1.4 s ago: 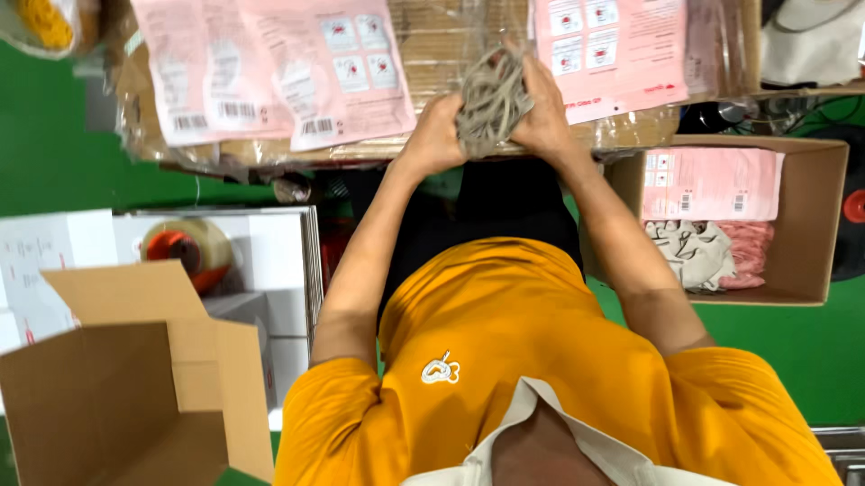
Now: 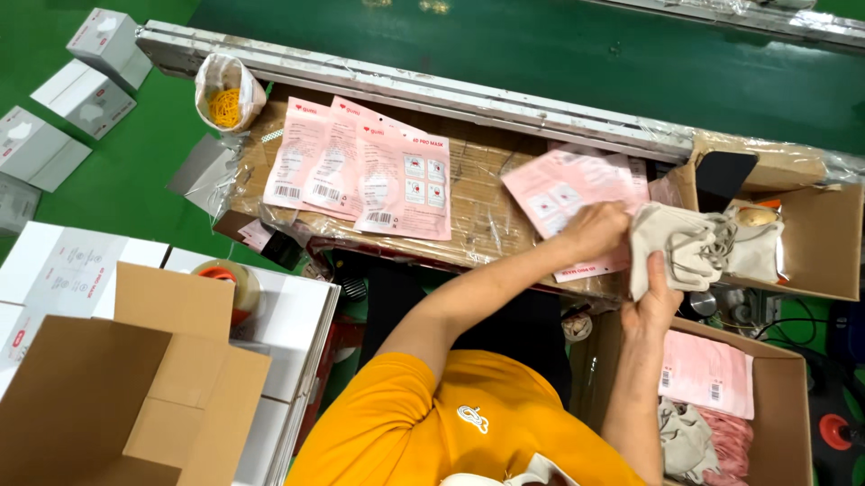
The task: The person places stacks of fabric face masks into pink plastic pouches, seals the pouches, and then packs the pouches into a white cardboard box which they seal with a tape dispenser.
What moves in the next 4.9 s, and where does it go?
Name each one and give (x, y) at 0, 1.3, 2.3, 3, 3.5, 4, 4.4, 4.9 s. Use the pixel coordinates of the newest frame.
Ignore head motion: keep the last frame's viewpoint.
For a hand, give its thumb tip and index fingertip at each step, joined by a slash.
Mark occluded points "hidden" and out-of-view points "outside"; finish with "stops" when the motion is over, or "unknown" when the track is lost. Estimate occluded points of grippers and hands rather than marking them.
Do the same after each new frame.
stack of beige fabric masks: (679, 248) (619, 247) hidden hidden hidden hidden hidden hidden
stack of beige fabric masks: hidden (775, 85) (775, 85) (775, 85) (775, 85) (710, 45) (539, 168) (508, 228)
pink plastic pouch: (565, 200) (574, 257) (577, 237) (462, 208) (429, 188) (414, 178) stops
left hand: (615, 229)/(620, 231) (609, 283)/(633, 204) (576, 232)/(583, 226) (513, 227)/(515, 214) (455, 218)/(451, 184) (505, 187)/(497, 135) (506, 219)/(497, 148) (503, 271)/(475, 189)
right hand: (656, 258)/(665, 246) (617, 272)/(619, 260) (598, 236)/(604, 234) (517, 202)/(522, 209) (604, 69)/(653, 39) (716, 67)/(727, 58) (557, 213)/(572, 122) (505, 255)/(519, 215)

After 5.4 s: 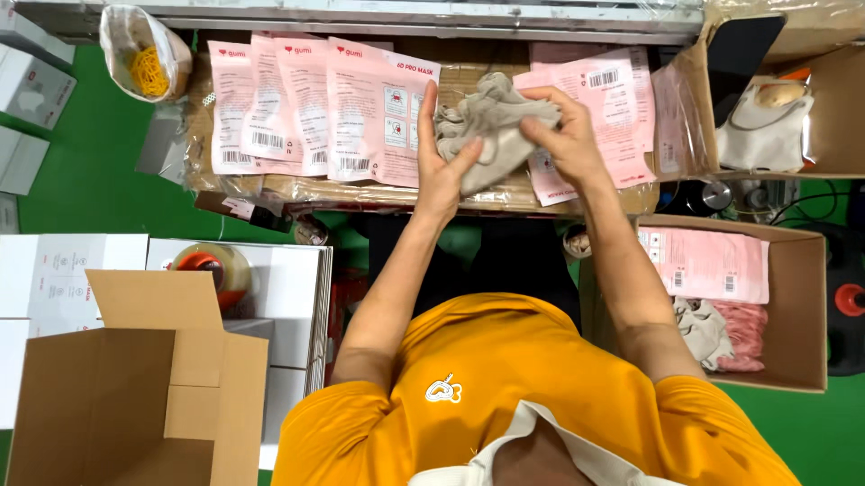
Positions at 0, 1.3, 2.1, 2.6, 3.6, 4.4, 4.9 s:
stack of beige fabric masks: (493, 128) (507, 150) (794, 165) (703, 159) hidden hidden hidden
pink plastic pouch: (601, 124) (601, 124) (597, 116) (583, 110) (571, 176) (593, 172) (585, 153)
left hand: (482, 147)/(431, 88) (501, 178)/(490, 117) (601, 178)/(609, 165) (623, 118)/(624, 114) (605, 163)/(618, 120) (611, 155)/(606, 140) (609, 146)/(608, 138)
right hand: (521, 126)/(518, 100) (494, 166)/(513, 107) (731, 185)/(782, 165) (651, 158)/(690, 140) (620, 177)/(610, 161) (622, 161)/(631, 151) (626, 146)/(634, 145)

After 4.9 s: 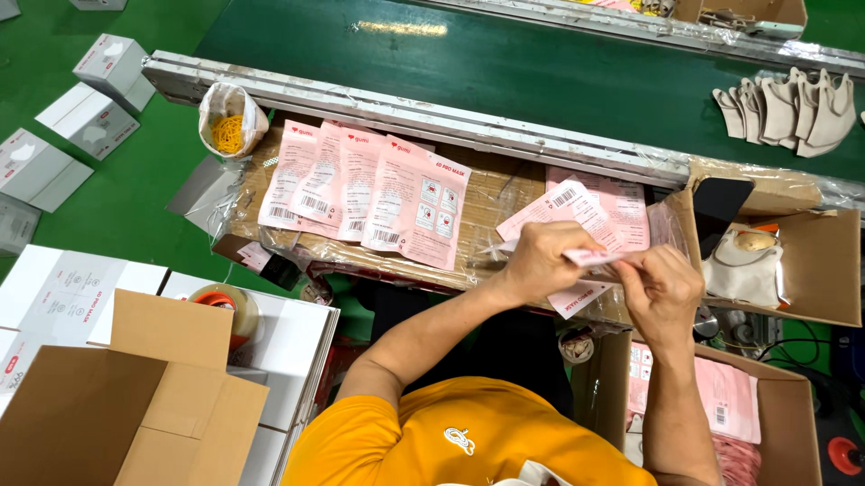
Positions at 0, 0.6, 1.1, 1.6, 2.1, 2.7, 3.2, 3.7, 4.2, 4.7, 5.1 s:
stack of beige fabric masks: (787, 111) (787, 111) (787, 111) (767, 60) (584, 231) (564, 243) (567, 234) (601, 231) (572, 250) (602, 263) (710, 298)
pink plastic pouch: (581, 257) (461, 221) (456, 201) (441, 204) stops
pink plastic pouch: (561, 213) (561, 213) (561, 213) (561, 213) (561, 213) (561, 213) (561, 213) (561, 213) (561, 213) (561, 213) (545, 254)
left hand: (602, 256)/(601, 249) (532, 247)/(530, 213) (509, 241)/(499, 197) (552, 212)/(543, 165) (554, 266)/(560, 195) (564, 293)/(533, 205) (549, 232)/(528, 171) (518, 220)/(541, 197) (561, 270)/(561, 217) (595, 296)/(611, 258) (572, 301)/(571, 294)
right hand: (617, 259)/(624, 259) (520, 195)/(517, 201) (631, 108)/(701, 39) (750, 86)/(761, 77) (592, 284)/(629, 191) (548, 265)/(569, 243) (591, 242)/(589, 228) (618, 220)/(623, 197) (579, 279)/(652, 216) (583, 301)/(585, 269) (675, 311)/(711, 296)

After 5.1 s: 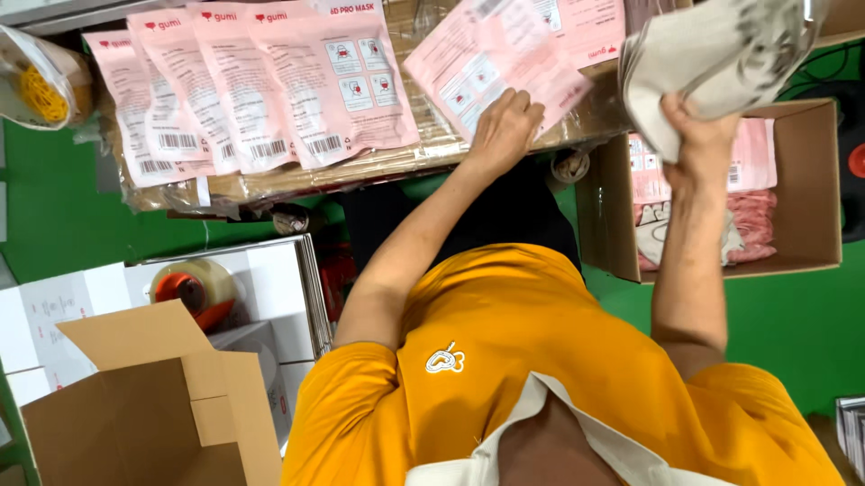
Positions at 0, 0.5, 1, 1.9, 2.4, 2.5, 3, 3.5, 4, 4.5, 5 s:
stack of beige fabric masks: (716, 61) (609, 46) hidden hidden hidden hidden hidden hidden hidden hidden hidden
stack of beige fabric masks: hidden hidden outside outside outside outside outside outside (537, 55) (531, 93) (541, 99)
pink plastic pouch: (495, 70) (511, 27) (597, 84) (556, 64) (477, 98) (468, 98) (355, 30) (351, 56) stops
left hand: (541, 122)/(538, 113) (548, 41)/outside (594, 84)/outside (570, 68)/(563, 53) (465, 22)/(471, 8) (454, 21)/(458, 0) (424, 81)/(403, 37) (450, 37)/outside (499, 100)/outside (528, 140)/(473, 18) (555, 152)/(490, 26)
right hand: (670, 93)/(717, 48) (608, 62)/(637, 25) (636, 78)/(623, 54) (585, 63)/(591, 60) (548, 50)/(559, 53) (541, 46)/(553, 51) outside outside (586, 97)/outside (538, 129)/(557, 46) (535, 120)/(556, 59)

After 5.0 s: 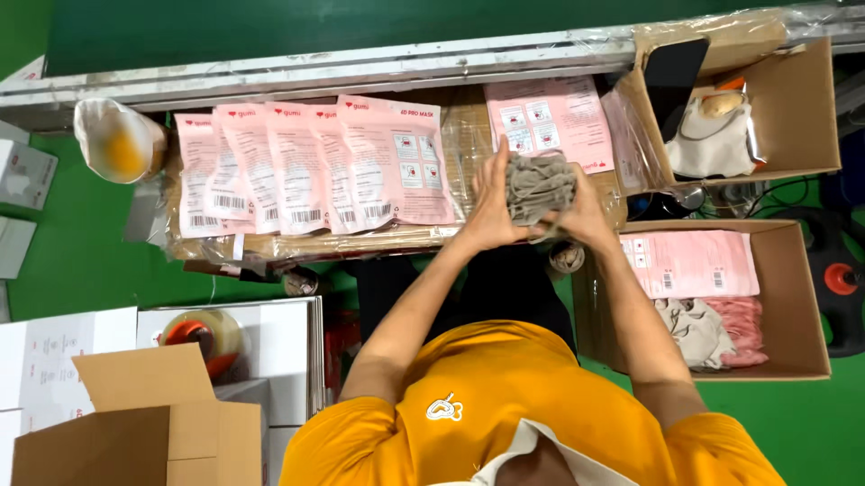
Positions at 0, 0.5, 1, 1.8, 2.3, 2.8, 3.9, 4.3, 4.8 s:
stack of beige fabric masks: (539, 189) (539, 176) (597, 212) (534, 165) (545, 235) (682, 209) (663, 159) (629, 139) (631, 195)
pink plastic pouch: (550, 124) (550, 124) (550, 124) (550, 124) (550, 124) (550, 158) (556, 116) (568, 152) (609, 201)
left hand: (552, 233)/(498, 131) (543, 207)/(519, 124) (508, 207)/(485, 115) (531, 184)/(528, 152) (512, 234)/(551, 219) (562, 171)/(560, 161) (585, 149)/(587, 148) (606, 148)/(602, 76) (609, 223)/(620, 124)
right hand: (534, 206)/(551, 159) (532, 206)/(541, 166) (617, 176)/(614, 148) (555, 187)/(613, 109) (528, 216)/(570, 152) (644, 225)/(675, 203) (637, 176)/(631, 168) (617, 163)/(660, 130) (612, 209)/(616, 181)

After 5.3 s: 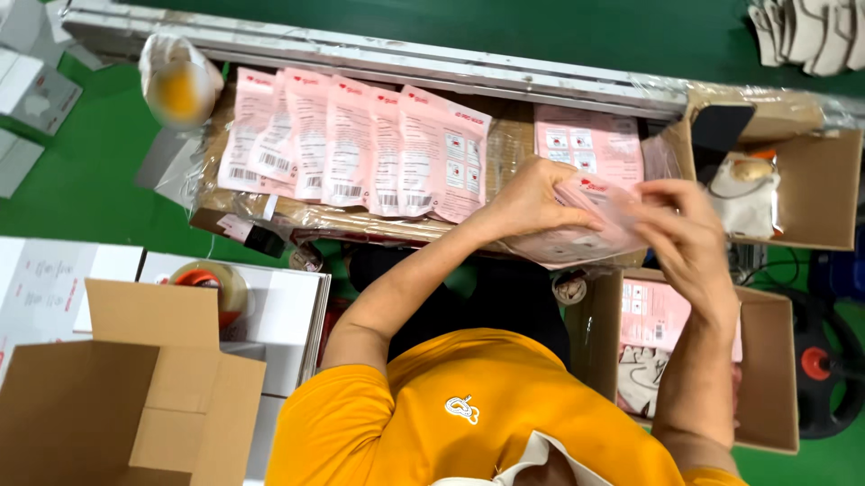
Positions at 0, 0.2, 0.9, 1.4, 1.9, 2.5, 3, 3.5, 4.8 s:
pink plastic pouch: (349, 142) (349, 142) (349, 142) (349, 142) (349, 142) (349, 142) (349, 142) (349, 142) (372, 158)
pink plastic pouch: (387, 153) (387, 153) (387, 153) (387, 153) (387, 153) (387, 153) (438, 175) hidden hidden
pink plastic pouch: (443, 154) (443, 154) (443, 154) (443, 154) (443, 154) (443, 154) (447, 188) hidden hidden
pink plastic pouch: (584, 223) (587, 227) (585, 223) (580, 215) (539, 195) (452, 160) (491, 176) hidden (176, 425)
left hand: (594, 224)/(593, 196) (601, 219)/(604, 206) (603, 219)/(603, 208) (590, 211)/(591, 202) (511, 157)/(517, 150) (451, 148)/(375, 135) (498, 214)/(432, 147) unknown
right hand: (620, 241)/(621, 212) (610, 219)/(624, 209) (615, 217)/(624, 214) (598, 208)/(608, 202) (563, 213)/(613, 145) (463, 162)/(485, 136) (488, 201)/(499, 152) (481, 236)/(481, 161) (391, 198)/(398, 141)

